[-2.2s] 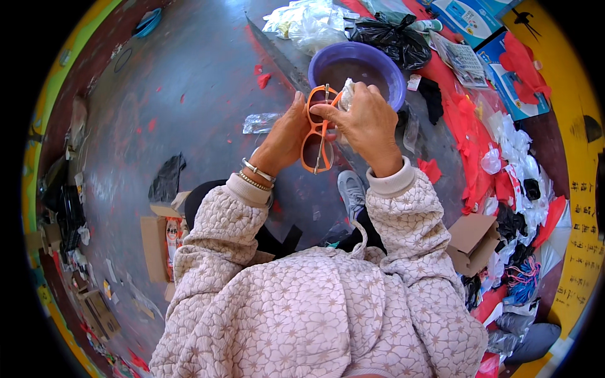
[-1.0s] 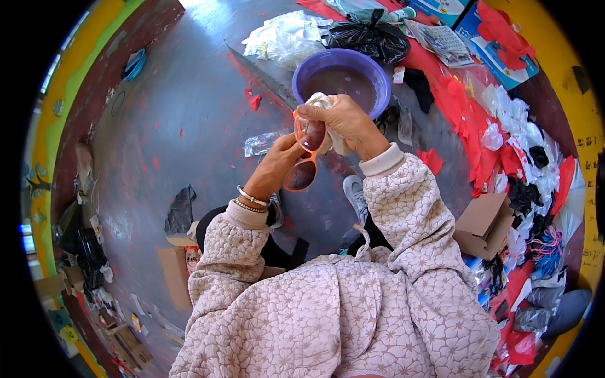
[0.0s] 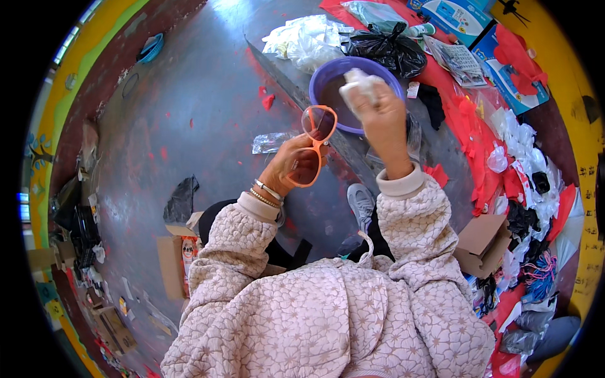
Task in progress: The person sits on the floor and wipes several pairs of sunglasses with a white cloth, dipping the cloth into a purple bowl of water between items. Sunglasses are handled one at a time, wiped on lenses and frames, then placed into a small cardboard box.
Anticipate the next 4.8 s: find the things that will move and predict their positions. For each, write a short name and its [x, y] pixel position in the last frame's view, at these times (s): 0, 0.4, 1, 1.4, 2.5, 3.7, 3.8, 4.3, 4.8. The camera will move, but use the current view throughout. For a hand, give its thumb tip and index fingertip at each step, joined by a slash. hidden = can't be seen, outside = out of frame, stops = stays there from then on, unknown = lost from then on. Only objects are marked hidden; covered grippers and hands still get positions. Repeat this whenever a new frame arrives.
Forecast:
orange-framed sunglasses: [313, 146] [295, 141] [297, 129] [271, 123] [244, 125] [248, 115] [256, 119] [273, 119] [277, 120]
white cloth: [359, 90] [366, 102] [317, 137] [275, 141] [423, 142] [442, 155] [477, 188] [493, 241] [493, 241]
left hand: [317, 137]/[317, 143] [301, 132]/[303, 136] [296, 120]/[302, 123] [276, 125]/[278, 124] [245, 114]/[247, 111] [253, 110]/[267, 95] [256, 117]/[271, 103] [272, 111]/[288, 107] [278, 110]/[291, 108]
right hand: [348, 97]/[349, 93] [389, 85]/[378, 81] [313, 112]/[312, 114] [277, 140]/[284, 137] [445, 132]/[444, 115] [461, 154]/[458, 147] [493, 191]/[492, 184] [495, 253]/[492, 255] [494, 269]/[495, 274]

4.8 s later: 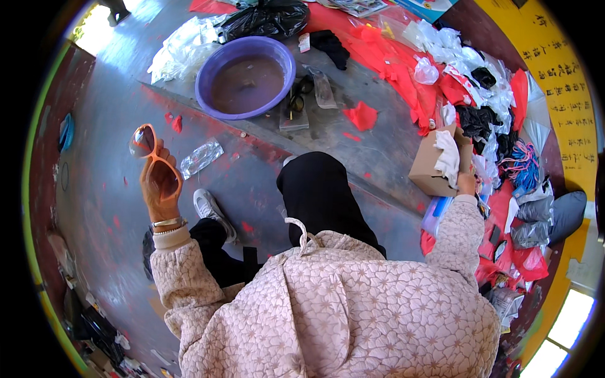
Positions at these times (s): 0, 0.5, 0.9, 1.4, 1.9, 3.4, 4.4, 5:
orange-framed sunglasses: [155, 161] [130, 188] [108, 220] [117, 231] [123, 223] [172, 158] [132, 167] [163, 150]
clear plastic sleeve: [200, 159] [200, 159] [200, 159] [200, 159] [209, 180] [211, 137] [180, 136] [184, 130]
left hand: [150, 152]/[161, 141] [123, 183]/[133, 168] [100, 214]/[107, 198] [111, 231]/[116, 218] [119, 219]/[121, 212] [162, 147]/[167, 128] [124, 160]/[126, 143] [156, 143]/[164, 120]
right hand: [457, 171]/[461, 176] [449, 118]/[449, 120] [217, 176]/[214, 171] [214, 176]/[209, 168] [226, 173]/[224, 171] [220, 142]/[200, 139] [228, 102]/[225, 105] [178, 157]/[186, 153]

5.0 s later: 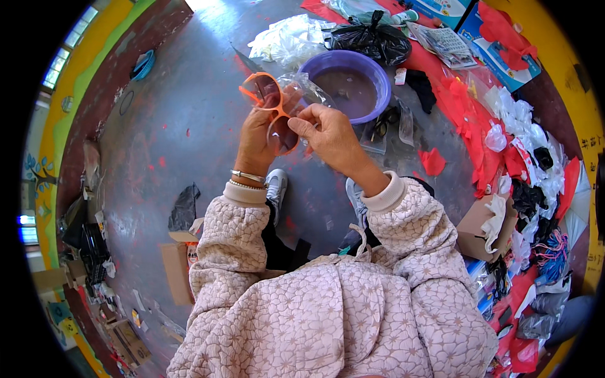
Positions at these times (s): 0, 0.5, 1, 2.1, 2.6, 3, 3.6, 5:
orange-framed sunglasses: [275, 112] [296, 117] [315, 108] [323, 115] [319, 116] [313, 133] [319, 148] [280, 118]
clear plastic sleeve: [302, 106] [326, 127] [323, 145] [287, 118] [296, 115] [302, 114] [298, 114] [283, 120]
left hand: [273, 103]/[287, 88] [294, 106]/[315, 101] [290, 100]/[315, 100] [262, 98]/[262, 73] [292, 108]/[265, 76] [309, 108]/[271, 73] [318, 117]/[273, 77] [252, 99]/[247, 78]
right hand: [293, 123]/[298, 124] [291, 130]/[292, 129] [315, 114]/[304, 112] [318, 128]/[323, 127] [322, 133]/[324, 131] [317, 128]/[320, 127] [317, 134]/[320, 136] [309, 117]/[307, 126]

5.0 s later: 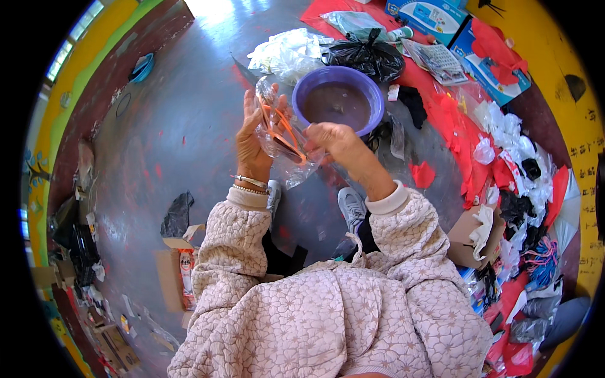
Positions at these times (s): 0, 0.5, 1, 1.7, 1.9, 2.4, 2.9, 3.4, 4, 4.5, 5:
orange-framed sunglasses: [282, 130] [287, 134] [290, 122] [322, 96] [288, 110] [282, 128] [287, 135] [288, 135] [313, 154] [310, 158] [314, 161]
clear plastic sleeve: [284, 132] [287, 132] [288, 122] [320, 92] [283, 108] [280, 120] [284, 126] [286, 129] [313, 152] [313, 154] [316, 157]
left hand: [257, 111]/[251, 91] [282, 113]/[239, 103] [272, 108]/[235, 94] [252, 111]/[253, 97] [288, 115]/[299, 105] [288, 120]/[287, 113] [301, 129]/[297, 126] [299, 131]/[299, 126] [324, 164]/[327, 149] [318, 167]/[327, 148] [321, 170]/[332, 149]
right hand: [310, 130]/[307, 139] [308, 130]/[305, 137] [311, 128]/[309, 128] [335, 110]/[340, 112] [305, 130]/[317, 130] [303, 137]/[307, 141] [307, 146]/[303, 140] [304, 154]/[303, 142] [331, 112]/[330, 115] [356, 103]/[358, 104] [340, 114]/[340, 114]

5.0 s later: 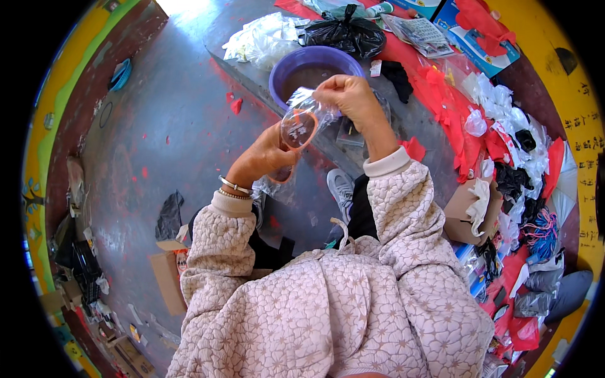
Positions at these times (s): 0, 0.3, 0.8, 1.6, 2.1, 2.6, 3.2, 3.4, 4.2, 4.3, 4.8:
orange-framed sunglasses: [292, 146] [278, 134] [283, 148] [302, 134] [296, 137] [296, 138] [301, 150] [304, 153] [253, 115] [251, 112] [240, 111]
clear plastic sleeve: [295, 142] [280, 134] [284, 140] [301, 133] [298, 135] [297, 138] [303, 148] [304, 153] [249, 116] [247, 113] [240, 111]
left hand: [300, 155]/[311, 132] [290, 136]/[291, 123] [266, 136]/[312, 125] [286, 124]/[299, 122] [284, 127]/[293, 124] [289, 119]/[293, 127] [300, 134]/[296, 139] [302, 139]/[298, 143] [235, 109]/[241, 113] [233, 109]/[239, 113] [222, 109]/[228, 112]
right hand: [316, 94]/[317, 94] [310, 91]/[303, 110] [301, 103]/[284, 96] [307, 95]/[306, 95] [295, 103]/[296, 100] [302, 90]/[302, 95] [324, 73]/[322, 79] [314, 89]/[322, 95] [289, 129]/[299, 148] [294, 122]/[301, 141] [264, 153]/[265, 166]

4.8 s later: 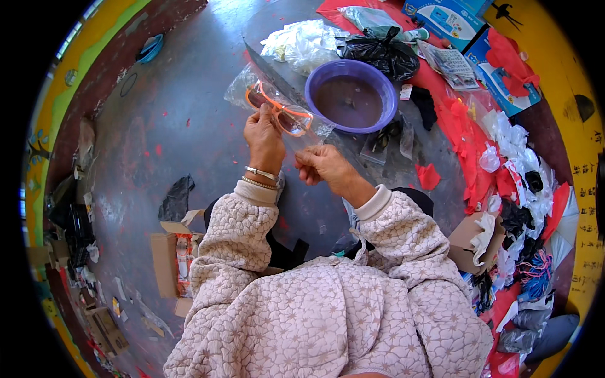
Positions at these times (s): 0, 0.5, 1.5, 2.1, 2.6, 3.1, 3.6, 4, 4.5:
orange-framed sunglasses: [278, 109] [310, 128] [304, 143] [385, 114] [524, 258] [473, 254] [471, 258] [490, 270] [495, 240]
white cloth: [483, 237] [483, 237] [483, 237] [483, 237] [483, 237] [483, 237] [481, 239] [451, 206] [452, 228]
clear plastic sleeve: [278, 109] [309, 131] [305, 133] [387, 112] [521, 259] [471, 257] [473, 256] [493, 269] [496, 240]
left hand: [262, 103]/[266, 107] [306, 123]/[315, 124] [310, 148]/[311, 161] [329, 139]/[346, 147] [377, 130]/[387, 125] [453, 241]/[454, 245] [478, 217]/[473, 235] [456, 195]/[461, 201] [459, 218]/[460, 219]
right hand: [298, 154]/[295, 166] [342, 125]/[318, 123] [315, 130]/[305, 126] [403, 101]/[396, 89] [531, 262]/[532, 258] [480, 247]/[478, 245] [476, 257]/[474, 247] [498, 269]/[499, 255] [500, 233]/[501, 231]

